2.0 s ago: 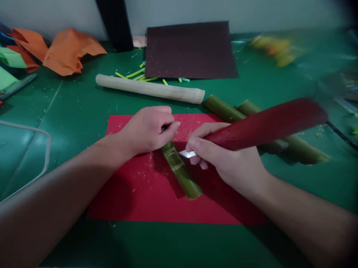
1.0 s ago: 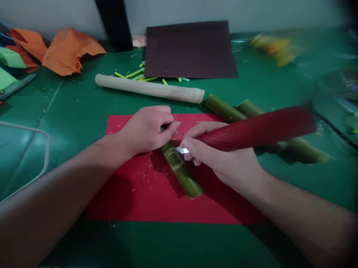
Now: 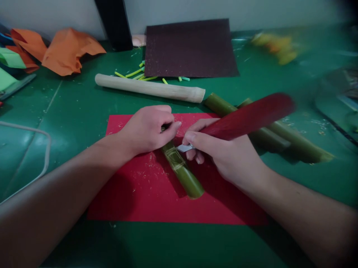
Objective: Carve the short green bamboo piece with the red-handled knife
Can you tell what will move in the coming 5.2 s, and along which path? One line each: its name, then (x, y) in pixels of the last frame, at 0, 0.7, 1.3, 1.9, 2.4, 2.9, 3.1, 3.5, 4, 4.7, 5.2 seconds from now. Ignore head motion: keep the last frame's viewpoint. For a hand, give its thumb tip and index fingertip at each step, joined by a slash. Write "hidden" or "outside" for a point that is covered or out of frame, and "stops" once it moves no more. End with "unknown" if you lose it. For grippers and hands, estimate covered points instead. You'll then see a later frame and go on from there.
short green bamboo piece: (180, 166) (180, 162) (183, 166) (184, 165) (178, 160) (179, 163) (178, 162) (172, 163) (173, 158) (168, 159) (168, 159)
red-handled carving knife: (242, 122) (247, 124) (245, 123) (245, 120) (253, 125) (259, 128) (263, 130) (262, 136) (264, 145) (263, 154) (255, 158)
left hand: (179, 124)/(165, 135) (179, 124)/(165, 130) (180, 128)/(167, 133) (180, 128)/(167, 134) (179, 123)/(167, 130) (185, 133)/(179, 133) (184, 132)/(182, 121) (183, 134)/(181, 132) (188, 136)/(188, 123) (193, 132)/(199, 134) (194, 130)/(195, 138)
right hand: (181, 134)/(190, 145) (179, 134)/(190, 142) (179, 135)/(187, 144) (185, 135)/(191, 144) (186, 142)/(197, 157) (185, 143)/(196, 157) (187, 144)/(199, 160) (184, 149)/(192, 160) (181, 153)/(190, 165) (179, 155)/(185, 169) (172, 157)/(177, 166)

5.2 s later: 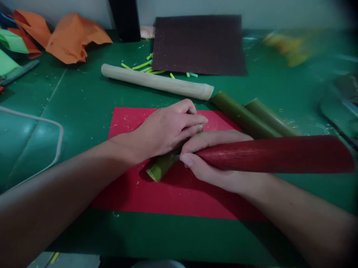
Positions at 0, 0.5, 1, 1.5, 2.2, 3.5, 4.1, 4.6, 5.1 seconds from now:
short green bamboo piece: (173, 154) (171, 153) (174, 143) (180, 142) stops
red-handled carving knife: (268, 155) (278, 145) (290, 147) (294, 153) (275, 117) (288, 107) (288, 105) (287, 117) (283, 114)
left hand: (202, 127)/(201, 135) (197, 129)/(205, 124) (183, 147)/(165, 145) (177, 148)/(177, 140) (186, 146)/(178, 140) stops
right hand: (181, 151)/(185, 160) (194, 140)/(195, 151) (191, 141)/(197, 148) (198, 137)/(200, 145) (196, 123)/(200, 135) (200, 119)/(206, 133) (200, 128)/(206, 141) (200, 123)/(207, 139) (201, 122)/(205, 135)

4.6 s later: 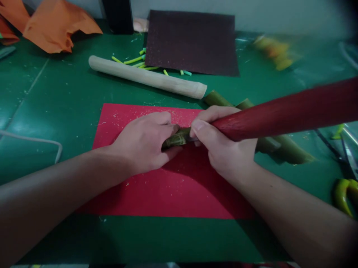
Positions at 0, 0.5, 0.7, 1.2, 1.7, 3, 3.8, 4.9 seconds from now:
red-handled carving knife: (277, 117) (273, 113) (270, 116) (264, 118) (261, 126) (258, 139) (261, 124) (258, 128)
right hand: (192, 122)/(199, 138) (193, 120)/(197, 134) (189, 128)/(197, 145) (192, 124)/(195, 139) (186, 129)/(190, 144) (181, 140)/(192, 154) (192, 120)/(196, 136) (186, 127)/(190, 142)

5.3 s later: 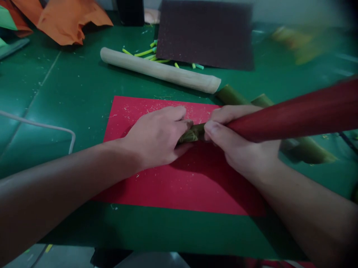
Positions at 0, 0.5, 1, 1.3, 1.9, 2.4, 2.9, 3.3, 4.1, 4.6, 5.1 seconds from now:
red-handled carving knife: (286, 119) (299, 111) (292, 125) (291, 123) (294, 124) (290, 125) (307, 109) (298, 114) (305, 98) (309, 104) (311, 103)
right hand: (205, 123)/(212, 139) (208, 113)/(213, 128) (203, 122)/(211, 137) (203, 126)/(212, 143) (205, 114)/(210, 130) (200, 130)/(211, 146) (208, 112)/(212, 130) (201, 127)/(211, 144) (205, 110)/(211, 127) (208, 114)/(213, 131) (208, 115)/(214, 133)

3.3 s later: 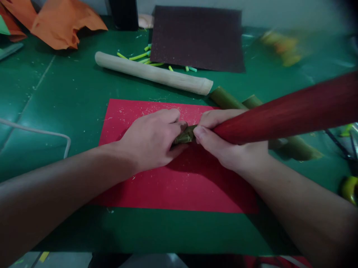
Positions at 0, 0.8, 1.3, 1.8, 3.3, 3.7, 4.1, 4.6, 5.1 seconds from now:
red-handled carving knife: (280, 115) (285, 100) (289, 106) (291, 105) (288, 111) (283, 114) (286, 115) (288, 114) (295, 112)
right hand: (194, 128)/(203, 145) (197, 112)/(203, 129) (200, 116)/(205, 132) (200, 117)/(206, 134) (199, 118)/(206, 135) (193, 125)/(206, 143) (193, 125)/(202, 142) (194, 127)/(206, 146) (197, 119)/(205, 138)

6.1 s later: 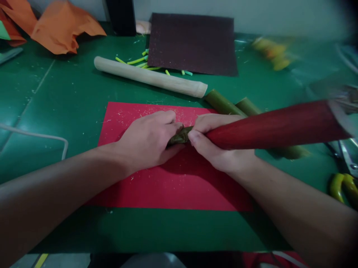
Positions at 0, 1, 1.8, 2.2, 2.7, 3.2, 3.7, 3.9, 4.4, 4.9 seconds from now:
red-handled carving knife: (270, 129) (279, 110) (280, 110) (270, 116) (272, 118) (275, 119) (274, 119) (277, 113) (269, 119) (274, 106)
right hand: (189, 133)/(199, 148) (195, 115)/(201, 128) (194, 116)/(200, 132) (188, 128)/(196, 142) (190, 128)/(201, 146) (190, 127)/(199, 143) (192, 119)/(199, 133) (193, 118)/(201, 136) (186, 128)/(195, 140) (192, 114)/(199, 130)

